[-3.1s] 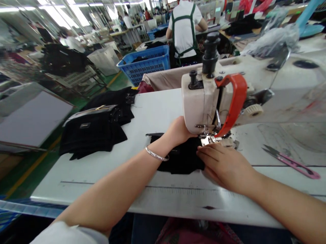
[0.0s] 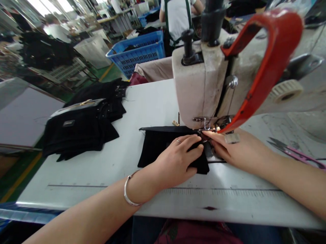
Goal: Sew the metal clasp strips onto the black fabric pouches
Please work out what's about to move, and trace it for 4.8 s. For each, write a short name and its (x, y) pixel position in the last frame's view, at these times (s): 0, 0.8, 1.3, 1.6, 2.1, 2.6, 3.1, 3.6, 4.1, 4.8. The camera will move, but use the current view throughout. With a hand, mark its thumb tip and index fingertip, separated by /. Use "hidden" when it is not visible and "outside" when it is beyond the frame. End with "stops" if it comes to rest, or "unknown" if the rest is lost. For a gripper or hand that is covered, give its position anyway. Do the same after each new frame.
black fabric pouch with clasp strip: (172, 147) (172, 147) (172, 147) (171, 147) (171, 138) stops
left hand: (194, 164)/(204, 149) (193, 162)/(204, 149) (193, 147)/(200, 141) (195, 158)/(206, 150) (193, 146)/(202, 141) (200, 159)/(205, 157) (199, 155)/(206, 155) (200, 156)/(205, 156) (201, 154)/(205, 155) (202, 157)/(204, 159)

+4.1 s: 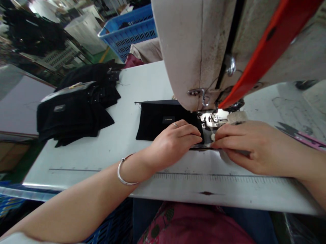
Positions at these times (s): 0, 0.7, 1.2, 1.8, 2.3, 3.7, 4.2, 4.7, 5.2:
black fabric pouch with clasp strip: (169, 122) (169, 122) (167, 121) (166, 109) (166, 103) (181, 164) (180, 161) (182, 157) (178, 157)
left hand: (199, 140)/(204, 141) (200, 143)/(202, 145) (195, 151)/(202, 147) (195, 132)/(199, 130) (194, 122)/(197, 122) (184, 129)/(197, 126) (178, 192)/(191, 190) (161, 166)/(144, 132) (192, 198)/(201, 182)
right hand: (224, 148)/(212, 151) (216, 151)/(204, 149) (215, 152)/(202, 144) (211, 138)/(202, 131) (209, 136)/(201, 128) (212, 146)/(198, 142) (218, 179)/(203, 166) (199, 153)/(196, 133) (203, 179)/(202, 162)

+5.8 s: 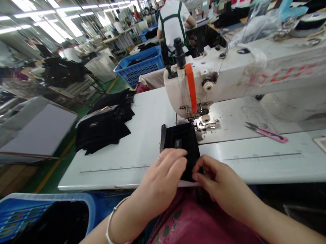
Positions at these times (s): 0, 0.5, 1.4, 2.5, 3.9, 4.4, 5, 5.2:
left hand: (181, 167)/(190, 164) (192, 175)/(199, 172) (201, 186)/(205, 182) (185, 152)/(194, 143) (188, 150)/(197, 142) (187, 148)/(199, 140) (188, 139)/(197, 132) (189, 145)/(197, 138)
right hand: (194, 174)/(195, 175) (211, 183)/(205, 180) (216, 188)/(208, 187) (215, 184)/(202, 183) (214, 180)/(202, 184) (214, 179)/(201, 184) (207, 166)/(199, 171) (203, 162)/(198, 166)

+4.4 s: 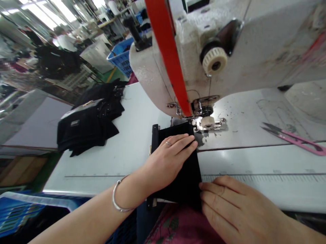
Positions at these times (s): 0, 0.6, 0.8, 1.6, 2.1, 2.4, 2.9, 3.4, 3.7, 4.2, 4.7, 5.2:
black fabric pouch with clasp strip: (176, 164) (173, 155) (173, 149) (175, 148) (172, 138) (170, 126) (168, 114) (167, 107) (167, 107) (167, 152) (167, 153) (165, 145)
left hand: (184, 156)/(199, 145) (185, 144)/(197, 134) (186, 152)/(196, 143) (193, 183)/(200, 181) (190, 173)/(196, 173) (188, 156)/(195, 157) (186, 134)/(191, 134) (184, 124)/(190, 126) (184, 125)/(189, 127) (184, 137)/(190, 134) (179, 137)/(191, 130) (198, 169)/(199, 152)
right hand: (217, 213)/(200, 209) (208, 191)/(197, 189) (203, 183)/(196, 183) (215, 192)/(202, 186) (208, 183)/(193, 174) (202, 167)/(193, 160) (200, 142)/(192, 135) (198, 139)/(193, 131) (199, 138)/(194, 131) (204, 142)/(195, 136) (206, 144)/(193, 141) (209, 143)/(200, 146)

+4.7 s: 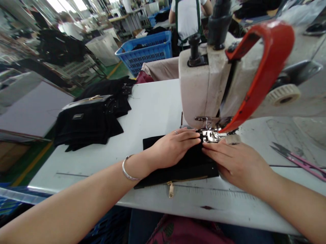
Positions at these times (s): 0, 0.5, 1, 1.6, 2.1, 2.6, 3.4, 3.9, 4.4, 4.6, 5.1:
black fabric pouch with clasp strip: (176, 161) (175, 152) (174, 147) (173, 132) (162, 126) (162, 122) (173, 128) stops
left hand: (189, 145)/(201, 140) (208, 181)/(209, 163) (205, 172)/(208, 157) (201, 152)/(203, 142) unknown
right hand: (217, 156)/(203, 151) (220, 156)/(210, 157) (217, 159)/(205, 154) (215, 152)/(205, 145) (212, 141)/(211, 139) (208, 141)/(211, 139) (210, 147)/(203, 145) (209, 149)/(207, 145) (209, 150)/(205, 147) (210, 148)/(207, 149) (211, 147)/(209, 151)

